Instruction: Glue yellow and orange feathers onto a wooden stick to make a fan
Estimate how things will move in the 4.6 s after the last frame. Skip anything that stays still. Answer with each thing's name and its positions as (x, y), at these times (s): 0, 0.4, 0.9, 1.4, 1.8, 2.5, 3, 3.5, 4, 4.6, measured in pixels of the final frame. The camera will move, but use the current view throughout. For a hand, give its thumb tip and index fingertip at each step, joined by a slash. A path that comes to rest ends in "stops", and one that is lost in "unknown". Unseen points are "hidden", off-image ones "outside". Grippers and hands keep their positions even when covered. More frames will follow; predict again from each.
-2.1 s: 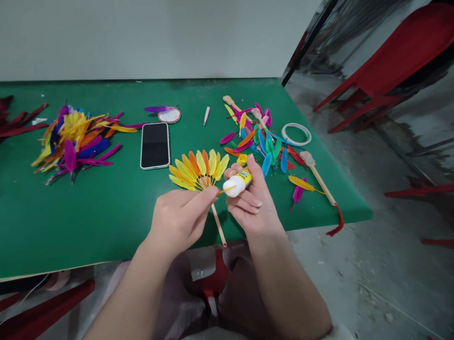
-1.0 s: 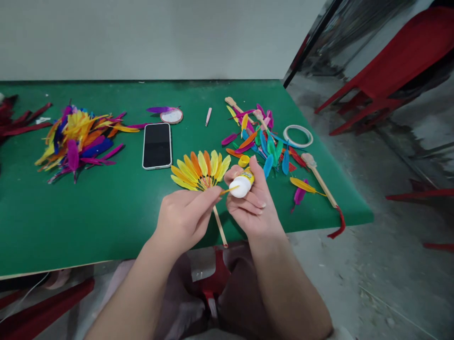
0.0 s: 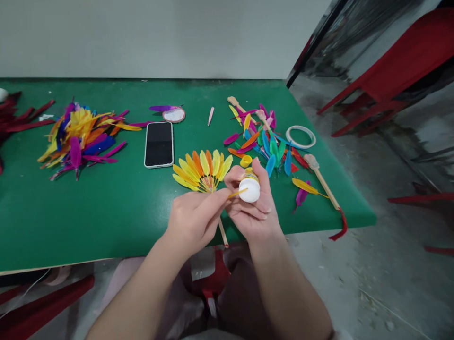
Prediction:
golden yellow feather: (234, 195) (232, 194) (235, 197) (230, 194) (234, 196) (229, 190) (239, 209) (234, 206) (225, 200) (225, 200)
left hand: (223, 201)/(230, 194) (221, 200)/(229, 193) (221, 201)/(230, 193) (219, 201)/(227, 194) (217, 203)/(230, 189) (222, 199)/(230, 185) (230, 210)/(236, 205) (229, 209)/(236, 203) (223, 206)/(234, 204) (222, 204)/(233, 212)
right hand: (251, 160)/(248, 172) (250, 159)/(248, 171) (249, 160)/(245, 171) (247, 162)/(245, 171) (250, 162)/(248, 171) (255, 159)/(252, 169) (262, 157)/(251, 168) (263, 160)/(251, 170) (261, 158)/(253, 170) (262, 154)/(249, 171)

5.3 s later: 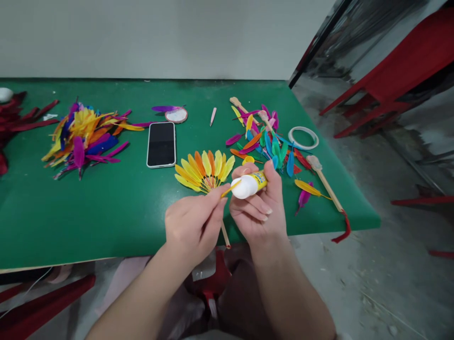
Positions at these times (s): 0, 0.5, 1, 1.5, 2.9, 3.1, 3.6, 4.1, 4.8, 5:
yellow glue stick: (251, 184) (266, 187) (277, 193) (276, 193) (278, 192) (278, 192) (279, 191) (279, 192) (275, 193) (275, 193)
golden yellow feather: (225, 194) (213, 184) (214, 183) (220, 190) stops
left hand: (223, 199)/(229, 188) (212, 195)/(221, 174) (211, 195)/(220, 177) (214, 201)/(221, 190) stops
right hand: (266, 155)/(255, 172) (285, 152)/(251, 170) (274, 191)/(262, 170) (280, 190)/(263, 172) (284, 186)/(262, 173) (284, 185)/(262, 174) (285, 184)/(262, 174) (286, 185)/(261, 173) (273, 186)/(257, 175) (272, 185)/(256, 175)

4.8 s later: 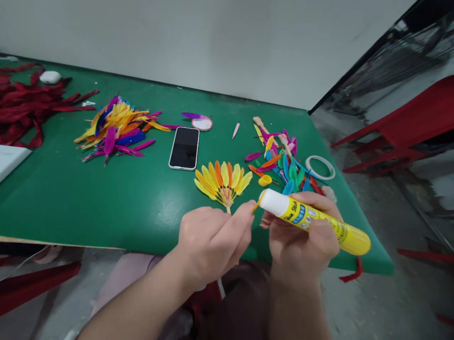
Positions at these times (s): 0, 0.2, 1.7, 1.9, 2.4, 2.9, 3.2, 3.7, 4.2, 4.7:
yellow glue stick: (314, 221) (313, 221) (304, 217) (319, 216) (363, 217) (387, 216) (365, 199) (302, 187) (276, 188) (277, 192)
golden yellow feather: (255, 208) (255, 208) (257, 214) (244, 205) (242, 200) (229, 181) (238, 188) (230, 208) (237, 199) (247, 204)
left hand: (248, 216)/(253, 205) (248, 216)/(253, 205) (246, 218)/(256, 216) (240, 210)/(257, 208) (236, 205)/(249, 198) (228, 186)/(228, 180) (238, 191)/(235, 187) (239, 192)/(238, 191) (236, 197)/(244, 192) (239, 203)/(253, 202)
right hand: (310, 213)/(295, 200) (309, 213)/(295, 200) (299, 209)/(291, 196) (319, 207)/(300, 194) (406, 237)/(359, 193) outside/(383, 183) (394, 206)/(375, 191) (289, 190)/(300, 179) (264, 192)/(271, 186) (263, 195)/(274, 184)

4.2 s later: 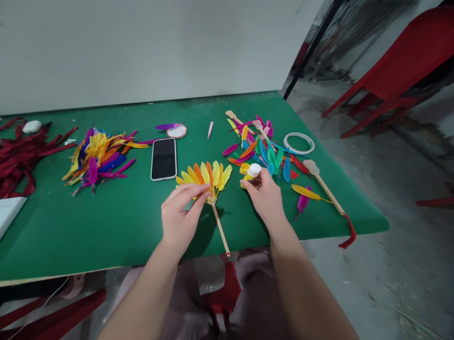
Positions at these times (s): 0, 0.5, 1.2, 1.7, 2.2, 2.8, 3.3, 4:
golden yellow feather: (206, 195) (214, 197) (224, 206) (226, 199) (226, 187) (229, 188) stops
left hand: (206, 193)/(210, 187) (208, 197)/(217, 194) (223, 217)/(236, 220) (218, 212)/(232, 220) (223, 204)/(215, 177) (220, 204)/(217, 184) (219, 204)/(218, 186) (220, 205)/(220, 188)
right hand: (241, 181)/(248, 174) (242, 184)/(251, 171) (229, 197)/(228, 211) (222, 206)/(228, 213) (223, 196)/(224, 199) (233, 191)/(231, 190) (238, 189)/(236, 191) (243, 184)/(240, 185)

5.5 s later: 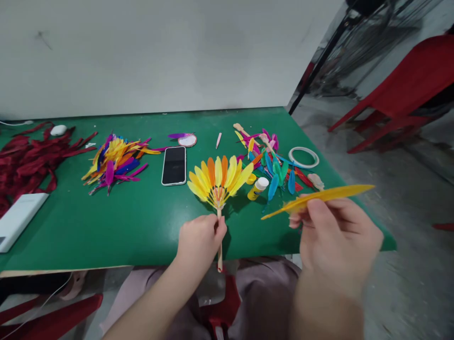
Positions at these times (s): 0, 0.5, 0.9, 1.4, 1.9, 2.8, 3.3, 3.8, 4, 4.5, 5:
golden yellow feather: (323, 196) (285, 189) (264, 188) (260, 186) (259, 187) (256, 187) (252, 187) (253, 187) stops
yellow and orange feather fan on a wooden stick: (219, 195) (224, 176) (225, 179) (228, 181) (229, 182) (224, 184) stops
left hand: (220, 218)/(218, 231) (227, 202)/(224, 199) (230, 203)/(223, 200) (233, 205)/(225, 201) (232, 204)/(226, 201) (228, 200)/(223, 207) (225, 200)/(222, 204) (225, 201)/(223, 204) (225, 201)/(223, 205) (225, 201)/(223, 209) (228, 203)/(227, 206)
right hand: (307, 196)/(309, 203) (281, 186)/(281, 202) (262, 186)/(265, 201) (260, 185)/(260, 200) (256, 186)/(258, 199) (252, 187)/(253, 199) (228, 196)/(229, 196) stops

